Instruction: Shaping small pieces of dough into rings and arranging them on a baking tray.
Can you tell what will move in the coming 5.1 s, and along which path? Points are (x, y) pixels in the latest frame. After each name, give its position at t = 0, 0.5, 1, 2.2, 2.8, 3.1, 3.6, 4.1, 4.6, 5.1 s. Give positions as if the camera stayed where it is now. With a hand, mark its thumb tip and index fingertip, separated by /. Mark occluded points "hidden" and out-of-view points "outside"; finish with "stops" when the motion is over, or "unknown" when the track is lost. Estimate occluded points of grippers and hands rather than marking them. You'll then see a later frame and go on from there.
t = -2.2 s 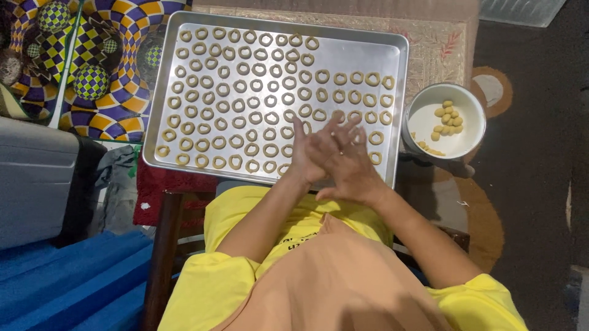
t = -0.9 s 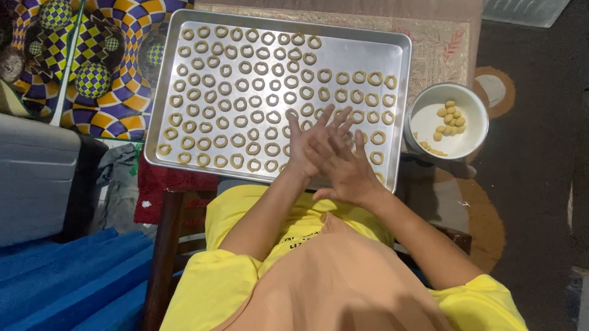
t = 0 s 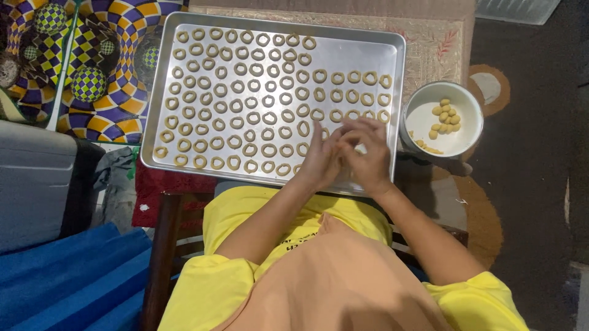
yellow dough piece: (337, 147) (332, 146) (329, 121) (325, 66) (321, 58) stops
yellow dough piece: (436, 127) (436, 127) (436, 127) (436, 127) (436, 127) (436, 127) (439, 125) (443, 123) (317, 143) (312, 146)
left hand: (314, 122)/(356, 122) (337, 123)/(339, 122) (326, 108)/(323, 104) (318, 54)/(318, 55) (315, 55)/(315, 54) (313, 53)/(313, 50) (295, 87)/(293, 80) (324, 128)/(324, 122) (283, 111)/(316, 99) (280, 114)/(317, 100)
right hand: (336, 143)/(341, 141) (334, 147)/(338, 134) (331, 132)/(340, 122) (331, 59)/(330, 50) (327, 60)/(327, 59) (325, 61)/(328, 59) (439, 122)/(441, 121) (443, 119)/(445, 114) (307, 187)/(307, 145) (308, 205)/(307, 151)

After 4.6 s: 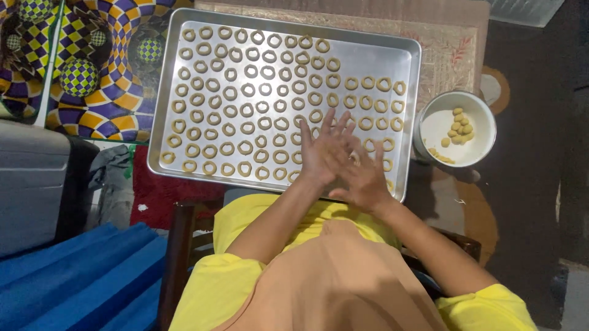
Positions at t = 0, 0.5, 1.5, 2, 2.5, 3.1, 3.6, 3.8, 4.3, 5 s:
yellow dough piece: (337, 154) (331, 158) (343, 163) (343, 167) (347, 168) (349, 167) (347, 169) (345, 168) (346, 171) (340, 167)
left hand: (300, 119)/(333, 108) (295, 122)/(332, 107) (297, 129)/(349, 120) (296, 126)/(345, 118) (301, 130)/(355, 125) (303, 130)/(356, 126) (302, 126)/(351, 123) (303, 127)/(351, 124) (305, 131)/(357, 130) (306, 129)/(352, 129)
right hand: (326, 199)/(324, 155) (326, 217)/(326, 162) (329, 192)/(339, 143) (323, 223)/(318, 170) (339, 194)/(344, 140) (340, 191)/(343, 141) (327, 203)/(329, 153) (331, 208)/(329, 155) (337, 194)/(341, 142) (328, 207)/(326, 154)

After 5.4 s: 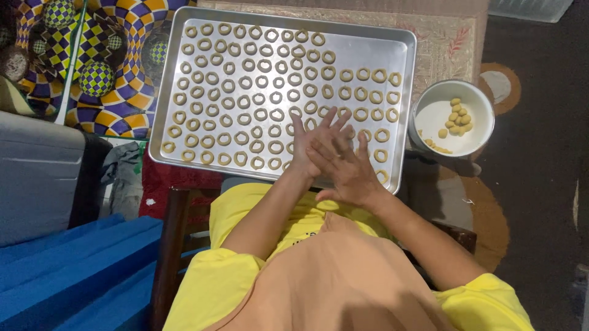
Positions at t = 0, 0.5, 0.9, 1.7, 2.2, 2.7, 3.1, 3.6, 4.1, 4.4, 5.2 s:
yellow dough piece: (329, 153) (330, 153) (341, 148) (346, 136) (344, 122) (340, 57) (336, 47) (335, 43) stops
left hand: (288, 114)/(333, 108) (295, 116)/(344, 116) (307, 121)/(353, 125) (352, 128)/(354, 125) (336, 117)/(338, 109) (335, 52)/(329, 52) (327, 37)/(322, 37) (331, 39)/(328, 37) (331, 39)/(328, 36) (318, 35)/(319, 32) (338, 114)/(343, 110)
right hand: (314, 204)/(306, 151) (317, 194)/(316, 141) (346, 163)/(344, 115) (353, 133)/(348, 125) (356, 125)/(356, 123) (347, 61)/(348, 57) (342, 49)/(345, 40) (338, 41)/(339, 37) (337, 41)/(338, 39) (342, 51)/(337, 41) (437, 122)/(434, 121)

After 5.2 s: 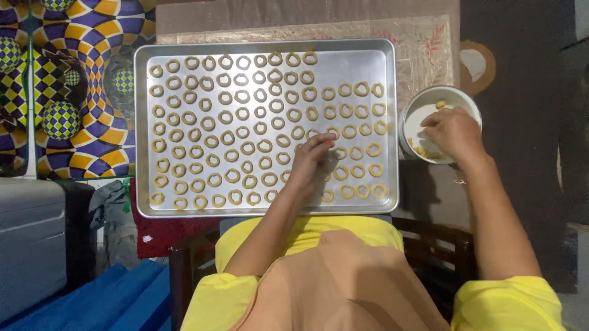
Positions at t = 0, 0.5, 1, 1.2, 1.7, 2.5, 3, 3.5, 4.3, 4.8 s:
yellow dough piece: hidden hidden (437, 134) (436, 118) (325, 181) (317, 178) (331, 185) (328, 183) (331, 186) (329, 188)
left hand: (331, 143)/(335, 138) (330, 156)/(335, 147) (333, 160)/(338, 150) (338, 161)/(343, 153) (277, 147)/(311, 131) (273, 148)/(307, 124) (279, 152)/(325, 131) (279, 153)/(330, 138) (282, 149)/(336, 138) (285, 151)/(338, 146)
right hand: (428, 127)/(425, 126) (417, 142)/(421, 141) (431, 133)/(435, 132) (427, 116)/(437, 115) (315, 209)/(317, 173) (316, 235)/(310, 185) (317, 224)/(319, 170) (320, 211)/(325, 162) (321, 229)/(320, 169) (327, 216)/(324, 162)

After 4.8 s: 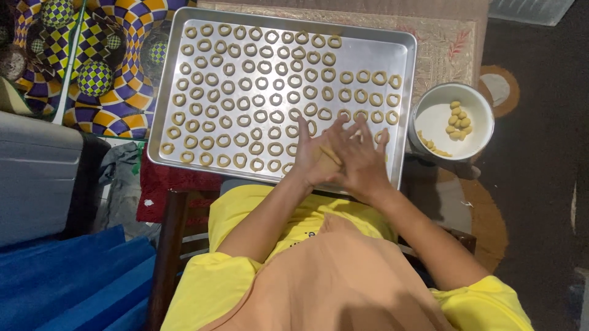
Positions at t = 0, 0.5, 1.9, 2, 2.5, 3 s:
right hand: (323, 182)/(329, 129) (312, 210)/(306, 154) (316, 194)/(315, 141) (327, 185)/(327, 132) (311, 210)/(304, 153) (319, 192)/(319, 137)

